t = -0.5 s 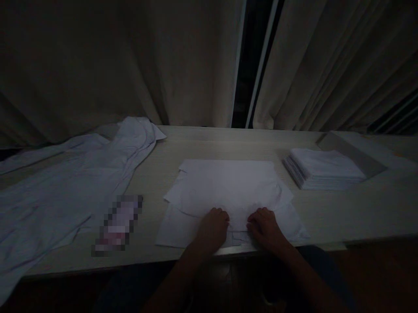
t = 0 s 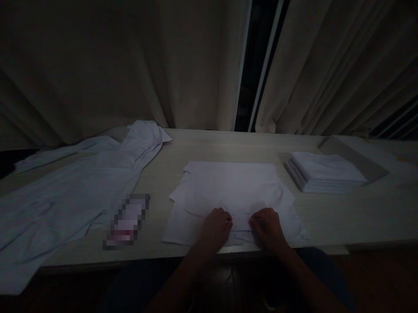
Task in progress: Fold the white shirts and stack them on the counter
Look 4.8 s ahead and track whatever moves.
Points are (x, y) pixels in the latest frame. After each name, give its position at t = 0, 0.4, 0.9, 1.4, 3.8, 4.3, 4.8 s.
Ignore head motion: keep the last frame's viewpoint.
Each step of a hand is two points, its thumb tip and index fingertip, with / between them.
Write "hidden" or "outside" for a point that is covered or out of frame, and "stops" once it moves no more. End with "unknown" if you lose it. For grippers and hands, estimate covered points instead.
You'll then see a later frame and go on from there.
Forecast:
left hand: (230, 222)/(231, 222) (183, 194)/(179, 188) (181, 193)/(175, 189) (181, 194)/(183, 191) (184, 190)/(181, 194) unknown
right hand: (254, 221)/(254, 219) (260, 214)/(259, 214) (260, 213)/(260, 214) (261, 213)/(260, 214) (259, 214)/(259, 215) (260, 213)/(260, 215) (270, 215)/(269, 215)

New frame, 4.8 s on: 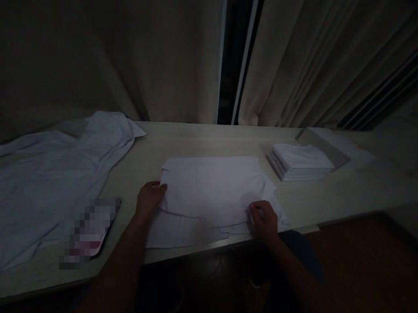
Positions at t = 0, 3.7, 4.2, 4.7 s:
right hand: (253, 208)/(252, 208) (241, 203)/(240, 199) (241, 202)/(239, 200) (184, 197)/(183, 184)

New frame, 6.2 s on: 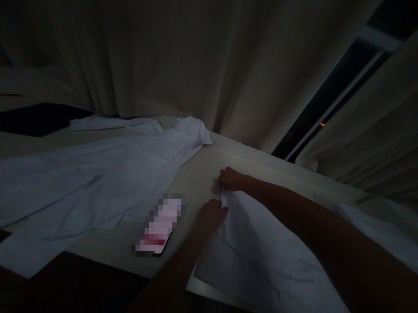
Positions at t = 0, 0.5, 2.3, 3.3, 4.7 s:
partly folded white shirt: (265, 248) (266, 248) (267, 246) (266, 244) (262, 236)
right hand: (226, 187)/(223, 190) (225, 184)/(226, 184) (226, 191)/(223, 188) (222, 203)/(223, 191) (284, 236)/(283, 226)

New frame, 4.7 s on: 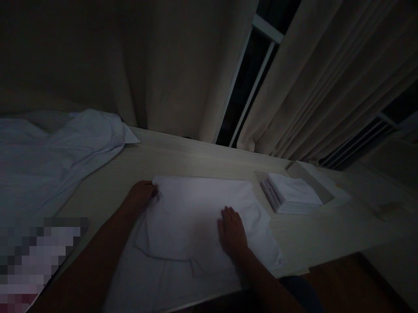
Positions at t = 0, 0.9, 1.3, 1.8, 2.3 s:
partly folded white shirt: (199, 230) (197, 232) (199, 234) (200, 239) (203, 242)
right hand: (221, 221)/(222, 211) (222, 222)/(222, 211) (221, 223)/(221, 212) (142, 204)/(145, 189) (136, 206)/(144, 189)

